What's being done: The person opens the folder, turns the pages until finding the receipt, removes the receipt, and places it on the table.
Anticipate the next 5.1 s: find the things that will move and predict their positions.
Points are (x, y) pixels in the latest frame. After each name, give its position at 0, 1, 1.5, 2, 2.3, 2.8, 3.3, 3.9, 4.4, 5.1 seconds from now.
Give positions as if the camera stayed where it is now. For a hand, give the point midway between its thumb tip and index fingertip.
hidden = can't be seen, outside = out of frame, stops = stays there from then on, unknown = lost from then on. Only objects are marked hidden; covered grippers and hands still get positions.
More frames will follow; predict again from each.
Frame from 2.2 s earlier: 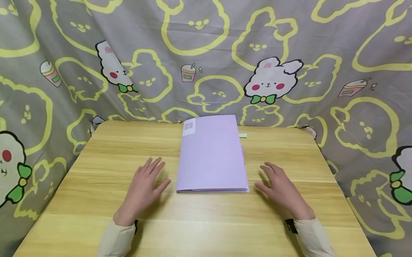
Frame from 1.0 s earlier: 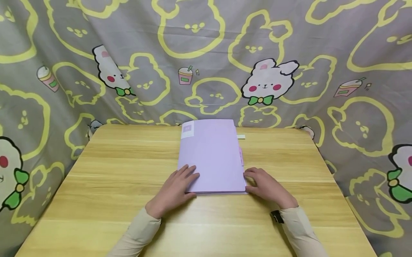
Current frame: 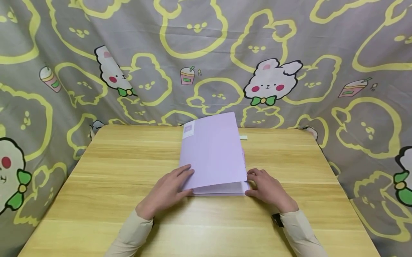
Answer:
purple folder: (212, 151) (204, 147) (194, 149) (183, 153) (179, 153) (174, 155) (174, 157) stops
left hand: (193, 182) (185, 174) (178, 169) (161, 166) (146, 165) (124, 170) (120, 174) (134, 179) (149, 184) (160, 186)
right hand: (246, 189) (246, 188) (246, 189) (246, 188) (247, 188) (247, 188) (247, 188) (247, 188) (248, 188) (244, 168)

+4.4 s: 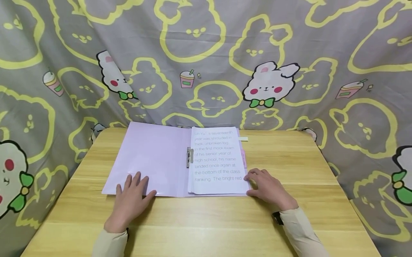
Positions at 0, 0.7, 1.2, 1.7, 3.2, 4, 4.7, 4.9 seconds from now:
white page with large print: (218, 159) (218, 159) (218, 159) (216, 159) (213, 159) (211, 159) (209, 159) (206, 158)
left hand: (150, 186) (161, 187) stops
right hand: (247, 189) (244, 169) (243, 163) (242, 163) (226, 156) (216, 159) (212, 162) (210, 163)

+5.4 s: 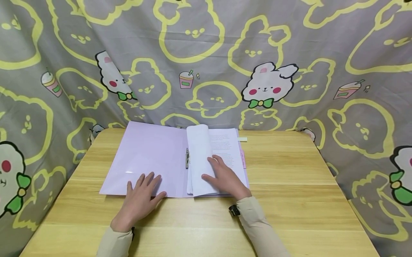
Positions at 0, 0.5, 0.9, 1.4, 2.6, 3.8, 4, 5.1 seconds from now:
white page with large print: (200, 159) (194, 160) (187, 161) (176, 165) (169, 160) stops
right hand: (205, 167) (200, 170) (197, 173) (191, 178) (183, 189) (220, 168) (227, 168) (231, 169)

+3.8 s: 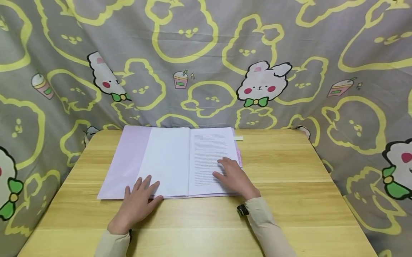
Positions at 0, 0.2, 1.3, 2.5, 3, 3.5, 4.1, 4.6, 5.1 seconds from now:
white page with small print: (214, 160) (214, 160) (214, 160) (210, 159) (209, 159) (206, 158) (198, 158) (195, 158) (188, 159)
right hand: (216, 168) (223, 168) (228, 168) (214, 168) (210, 171) (206, 174) (202, 176) (199, 176) (194, 177)

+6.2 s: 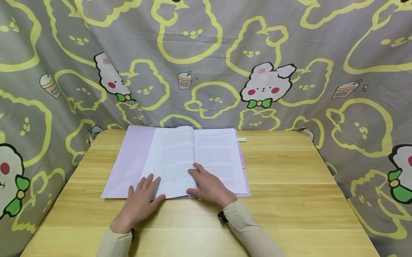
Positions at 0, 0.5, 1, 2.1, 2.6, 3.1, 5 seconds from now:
right hand: (187, 182) (183, 184) (183, 187) (201, 171) (218, 164) (227, 162) (228, 159)

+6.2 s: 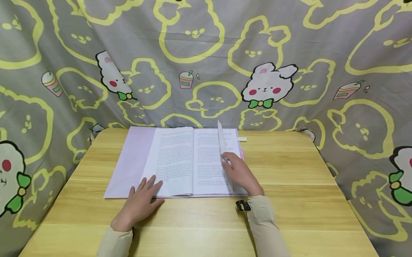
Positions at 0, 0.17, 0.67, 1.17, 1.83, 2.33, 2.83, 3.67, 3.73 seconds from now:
white page with small print: (213, 159) (213, 159) (212, 159) (210, 158) (205, 158) (198, 159) (192, 159) (179, 163) (179, 163)
right hand: (223, 159) (219, 161) (215, 163) (212, 164) (208, 166) (204, 168) (199, 170) (192, 176) (192, 176)

